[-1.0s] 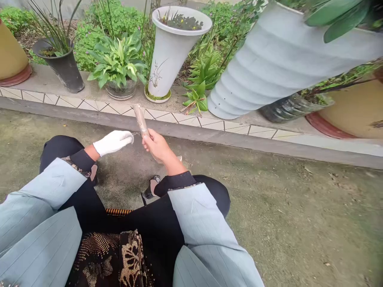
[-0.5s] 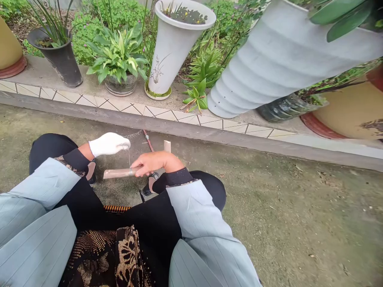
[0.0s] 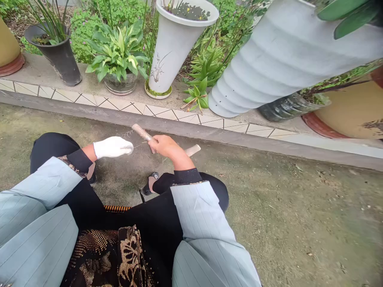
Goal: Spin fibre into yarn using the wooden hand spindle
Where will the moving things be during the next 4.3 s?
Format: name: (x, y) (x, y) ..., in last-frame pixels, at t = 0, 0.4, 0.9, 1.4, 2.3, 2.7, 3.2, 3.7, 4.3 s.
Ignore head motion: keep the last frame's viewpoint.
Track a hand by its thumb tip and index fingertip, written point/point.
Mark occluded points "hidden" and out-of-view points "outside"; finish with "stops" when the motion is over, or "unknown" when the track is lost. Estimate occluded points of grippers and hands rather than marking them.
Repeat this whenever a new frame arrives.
thick wooden stick spindle: (152, 141) (140, 151) (152, 160) (149, 140) (172, 124) (148, 162) (155, 131) (135, 170) (156, 126)
thin silvery strand: (134, 146) (133, 133) (128, 134) (133, 141) (139, 140) (131, 144) (138, 141) (131, 150) (133, 135)
left hand: (131, 152)/(127, 155) (133, 149)/(131, 153) (131, 151)/(128, 154) (130, 148)/(128, 151) (132, 150)/(130, 154) (128, 143)/(126, 145) (133, 150)/(130, 154) (129, 147)/(126, 149) (124, 142)/(122, 145)
right hand: (148, 145)/(151, 149) (138, 158)/(140, 159) (146, 162)/(152, 164) (146, 143)/(151, 149) (164, 122)/(162, 132) (144, 166)/(151, 167) (151, 133)/(154, 141) (137, 172)/(143, 173) (151, 128)/(153, 134)

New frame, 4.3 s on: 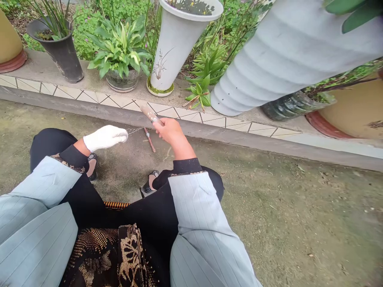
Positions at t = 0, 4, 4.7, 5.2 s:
thick wooden stick spindle: (157, 123) (151, 125) (147, 143) (146, 132)
thin silvery strand: (134, 132) hidden (133, 133) (133, 141)
left hand: (126, 138)/(123, 142) (53, 58)/(75, 42) (130, 145)/(129, 149) (128, 151)/(127, 155)
right hand: (153, 124)/(155, 130) (146, 126)/(149, 132) (143, 145)/(146, 148) (144, 132)/(148, 140)

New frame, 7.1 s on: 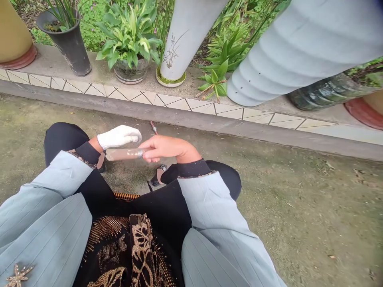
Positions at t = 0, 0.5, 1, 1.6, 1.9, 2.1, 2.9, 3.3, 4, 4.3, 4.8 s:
thick wooden stick spindle: (140, 153) (161, 126) (177, 107) (142, 151) (169, 115) (156, 148) (156, 142) (145, 155) (142, 161) (156, 127) (142, 164)
thin silvery strand: (140, 143) (142, 130) (150, 121) (138, 136) (148, 130) (141, 140) (144, 138) (141, 143) (140, 145) (143, 129) (138, 148)
left hand: (137, 140)/(138, 142) (135, 133)/(134, 134) (133, 135)/(133, 139) (134, 133)/(134, 136) (138, 140)/(136, 145) (136, 138)/(135, 141) (138, 140)/(136, 143) (137, 138)/(136, 141) (135, 135)/(134, 138) (138, 133)/(137, 137) (135, 137)/(134, 141)
right hand: (143, 158)/(148, 160) (157, 132)/(162, 136) (170, 104)/(169, 115) (144, 155)/(148, 157) (165, 113)/(169, 123) (153, 151)/(160, 153) (153, 145)/(160, 148) (146, 164)/(152, 163) (145, 167)/(152, 165) (154, 129)/(157, 135) (144, 168)/(150, 167)

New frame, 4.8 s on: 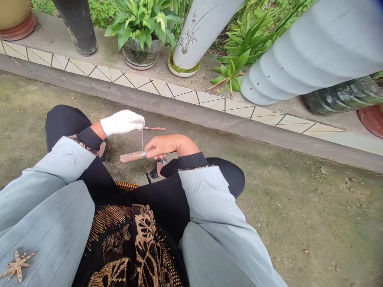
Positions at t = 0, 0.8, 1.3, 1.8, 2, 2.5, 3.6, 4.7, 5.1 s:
thick wooden stick spindle: (145, 155) (152, 149) (183, 104) (147, 151) (162, 125) (168, 123) (152, 146) (149, 150) (203, 98)
thin silvery strand: (142, 139) (145, 136) (158, 118) (143, 137) (146, 135) (154, 128) (145, 133) (145, 137) (164, 117)
left hand: (141, 127)/(139, 131) (141, 125)/(139, 128) (146, 132)/(144, 137) (140, 127)/(138, 130) (142, 125)/(139, 129) (147, 136)/(142, 140) (141, 121)/(141, 125) (144, 128)/(143, 131) (145, 131)/(146, 136)
right hand: (148, 159)/(153, 159) (151, 154)/(159, 154) (178, 104)/(181, 114) (148, 158)/(155, 157) (157, 131)/(162, 134) (163, 127)/(169, 131) (151, 151)/(157, 152) (152, 156)/(157, 156) (203, 93)/(192, 104)

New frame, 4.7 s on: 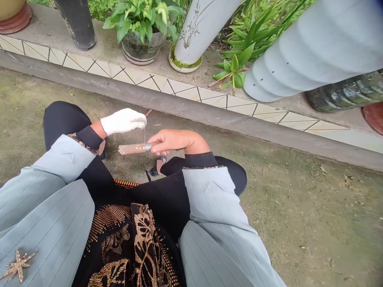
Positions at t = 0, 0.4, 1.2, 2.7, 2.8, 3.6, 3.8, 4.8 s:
thick wooden stick spindle: (148, 147) (205, 94) (183, 97) (153, 142) (148, 148) (154, 144) (164, 115) (153, 130)
thin silvery strand: (145, 134) (165, 114) (156, 103) (144, 127) (143, 127) (148, 136) (149, 113) (145, 118)
left hand: (143, 125)/(142, 129) (145, 128)/(145, 133) (140, 112)/(141, 117) (139, 115)/(140, 120) (137, 110)/(138, 115) (144, 130)/(142, 134) (141, 118)/(143, 122) (139, 115)/(138, 120)
right hand: (151, 153)/(157, 153) (204, 89)/(193, 101) (179, 101)/(172, 109) (151, 146)/(157, 147) (150, 156)/(156, 155) (154, 146)/(159, 148) (160, 120)/(162, 125) (151, 135)/(158, 138)

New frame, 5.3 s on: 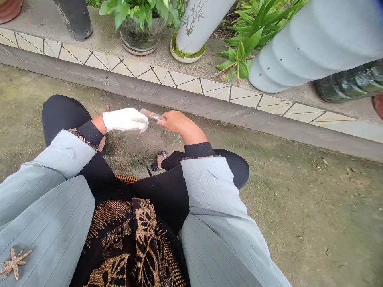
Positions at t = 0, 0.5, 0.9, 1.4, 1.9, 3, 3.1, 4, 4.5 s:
thick wooden stick spindle: (162, 119) (161, 108) (172, 103) (153, 124) (177, 96) (170, 105) (163, 125) (164, 110) (202, 81)
thin silvery strand: (150, 122) (153, 117) (155, 113) (146, 114) (158, 113) (157, 117) (156, 117) (154, 116) (163, 99)
right hand: (155, 125)/(161, 127) (156, 113)/(162, 119) (166, 108)/(169, 111) (152, 134)/(158, 134) (170, 99)/(173, 106) (163, 110)/(169, 112) (157, 131)/(162, 131) (159, 118)/(164, 118) (198, 80)/(190, 88)

